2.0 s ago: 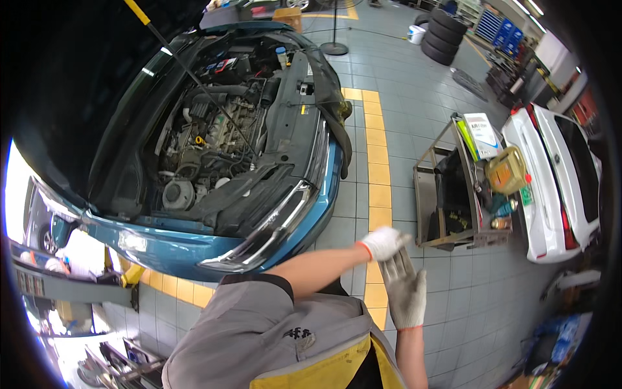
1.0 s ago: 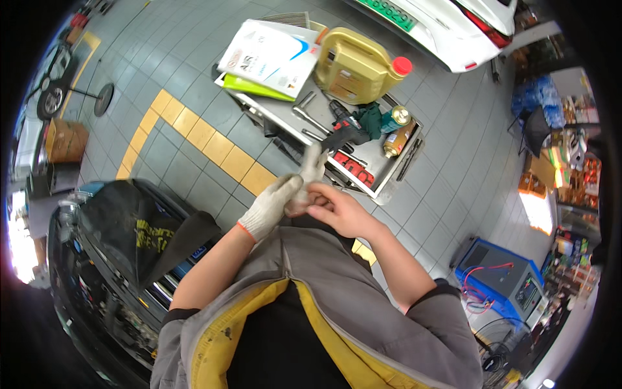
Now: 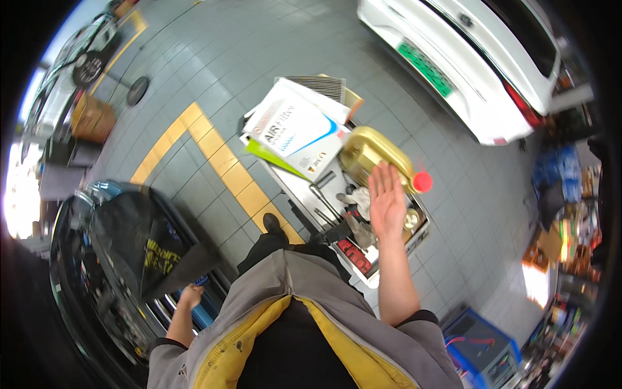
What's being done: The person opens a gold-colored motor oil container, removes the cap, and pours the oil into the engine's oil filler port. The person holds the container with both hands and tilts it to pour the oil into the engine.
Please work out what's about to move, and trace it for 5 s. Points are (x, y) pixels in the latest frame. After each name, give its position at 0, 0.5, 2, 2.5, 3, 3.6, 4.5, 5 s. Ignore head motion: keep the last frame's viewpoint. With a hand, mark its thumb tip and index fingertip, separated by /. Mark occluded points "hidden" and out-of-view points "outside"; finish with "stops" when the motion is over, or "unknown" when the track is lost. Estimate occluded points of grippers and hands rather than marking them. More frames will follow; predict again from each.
gold motor oil container: (369, 156) (381, 167) (90, 252) (91, 256) (92, 256) (94, 253) (97, 256) (98, 246)
red bottle cap: (422, 182) (444, 189) (67, 282) (69, 283) (71, 278) (69, 267) (70, 264) (67, 255)
black fender cover with yellow lettering: (141, 248) (141, 248) (160, 252) (172, 248) (158, 325) (181, 311) (160, 313) (160, 313)
left hand: (201, 288)/(200, 289) (252, 317)/(253, 319) (203, 286)/(201, 282) (234, 292)/(232, 291) outside (175, 353)/(182, 356) (137, 350)/(138, 353) (141, 350)/(140, 348)
right hand: (402, 181)/(390, 166) (421, 150)/(412, 135) (68, 260)/(71, 258) (71, 262)/(74, 259) (73, 259)/(75, 256) (74, 254)/(74, 249) (77, 256)/(76, 247) (76, 243)/(76, 238)

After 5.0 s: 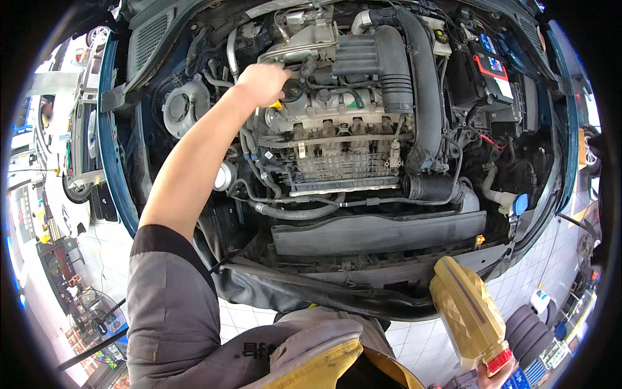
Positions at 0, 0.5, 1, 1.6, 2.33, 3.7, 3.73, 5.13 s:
gold motor oil container: (468, 311) (467, 311) (467, 319) (475, 317) (475, 317) (475, 317) (475, 317) (397, 336)
red bottle cap: (500, 362) (497, 357) (495, 340) (496, 359) (496, 359) (496, 359) (496, 359) (470, 355)
black oil filler cap: (291, 89) (302, 74) (336, 279) (341, 378) outside hidden hidden hidden
left hand: (273, 90)/(279, 82) (298, 75)/(302, 64) (323, 292)/(333, 273) (340, 386)/(355, 378) (303, 304)/(307, 297) (462, 363)/(474, 347) (465, 366)/(478, 348) (431, 378)/(440, 353)
right hand: (481, 363)/(494, 347) (476, 365)/(492, 346) (475, 364)/(493, 349) outside outside outside outside (461, 359)/(478, 345)

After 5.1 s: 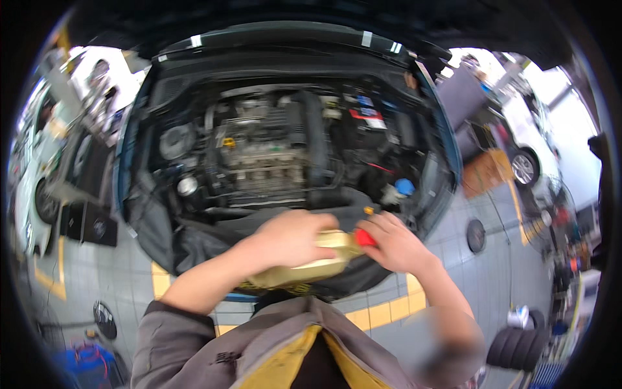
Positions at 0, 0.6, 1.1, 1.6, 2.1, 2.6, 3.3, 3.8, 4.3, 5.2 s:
gold motor oil container: (306, 265) (293, 251) (320, 255) (327, 254) (319, 258) (312, 252) (337, 257) (328, 255) (320, 262) (338, 263)
red bottle cap: (364, 237) (372, 228) (382, 215) (377, 236) (370, 258) (366, 245) (377, 230) (384, 231) (384, 240) (399, 253)
left hand: (332, 254)/(329, 231) (334, 252)/(342, 232) (366, 258)/(368, 242) (341, 244)/(353, 228) (320, 265)/(335, 246) (311, 250)/(326, 227) (350, 277)/(360, 252) (364, 272)/(372, 250) (361, 280)/(369, 257) (363, 259)/(368, 246)
right hand: (360, 245)/(363, 222) (363, 232)/(377, 225) (375, 213)/(387, 219) (377, 229)/(387, 232) (366, 254)/(379, 246) (360, 256)/(373, 237) (369, 228)/(386, 234) (379, 230)/(394, 236) (376, 237)/(391, 238) (386, 243)/(400, 247)

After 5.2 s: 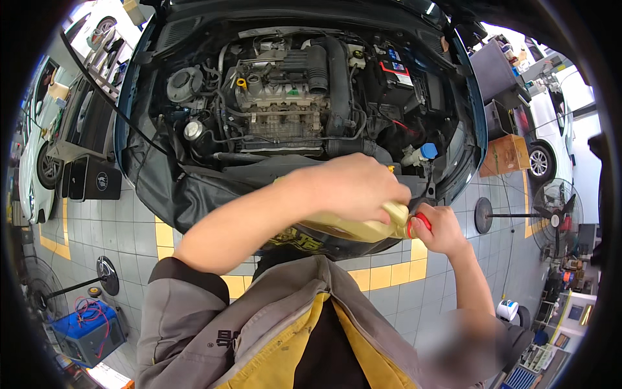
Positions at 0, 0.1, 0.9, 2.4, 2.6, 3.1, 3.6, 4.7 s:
gold motor oil container: (355, 224) (353, 225) (346, 226) (344, 228) (343, 225) (338, 226) (291, 270) (109, 323)
red bottle cap: (422, 223) (421, 226) (395, 205) (402, 206) stops
silver foil seal: hidden hidden (393, 239) (393, 241) (393, 239) (387, 239) (342, 260) (88, 263)
left hand: (390, 226)/(396, 211) (381, 221)/(389, 207) (327, 258)/(341, 227) (330, 257)/(350, 231) (331, 258)/(352, 232) (336, 261)/(336, 233) (298, 291)/(278, 273) (110, 330)/(111, 333)
right hand: (411, 210)/(424, 217) (410, 224)/(420, 225) (393, 197)/(401, 203) (398, 243)/(382, 234) (396, 239)/(383, 230) (398, 239)/(382, 226) (351, 273)/(344, 266) (84, 260)/(84, 259)

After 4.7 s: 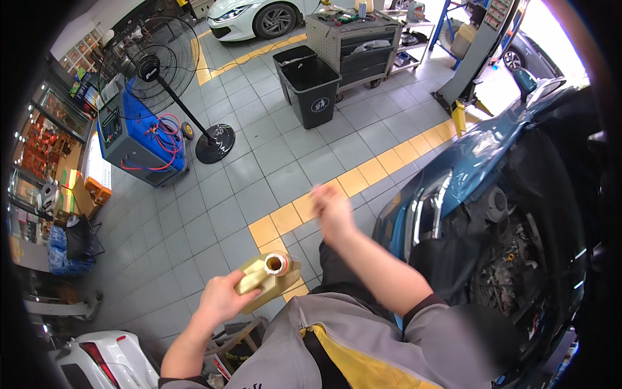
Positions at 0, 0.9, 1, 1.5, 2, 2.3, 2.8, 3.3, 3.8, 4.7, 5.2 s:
gold motor oil container: (264, 280) (245, 159) (244, 143) (251, 68) (301, 48) (340, 91) (380, 318) outside outside (517, 308) (508, 307)
silver foil seal: (319, 199) (318, 64) hidden hidden hidden hidden hidden hidden hidden hidden hidden
left hand: (259, 292)/(245, 284) (240, 159)/(237, 162) (240, 144)/(238, 146) (251, 71)/(250, 73) (292, 42)/(297, 45) (327, 66)/(342, 82) (375, 319)/(378, 347) outside (496, 377)/(500, 372) (514, 296)/(506, 292) (501, 298)/(497, 292)
right hand: (318, 189)/(320, 190) (319, 68)/(320, 64) (317, 64)/(320, 59) (348, 115)/(352, 121) (319, 128)/(329, 132) (319, 120)/(342, 125) (330, 295)/(331, 326) outside outside (534, 316)/(526, 311) (527, 309)/(519, 306)

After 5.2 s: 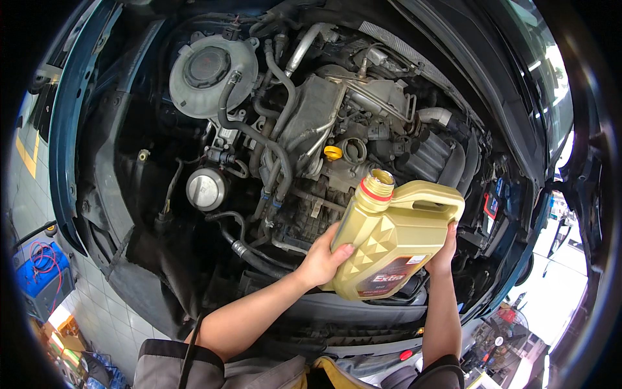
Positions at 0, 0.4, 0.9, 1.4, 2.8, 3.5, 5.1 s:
left hand: (353, 246)/(349, 223) (353, 238)/(349, 221) (357, 231)/(353, 221) (359, 226)/(354, 219) (359, 236)/(352, 229) (358, 239)/(352, 232) (358, 244)/(353, 238)
right hand: (454, 223)/(435, 209) (449, 216)/(431, 207) (452, 212)/(431, 204) (453, 210)/(432, 204) (454, 215)/(430, 210) (453, 217)/(429, 213) (453, 221)/(430, 218)

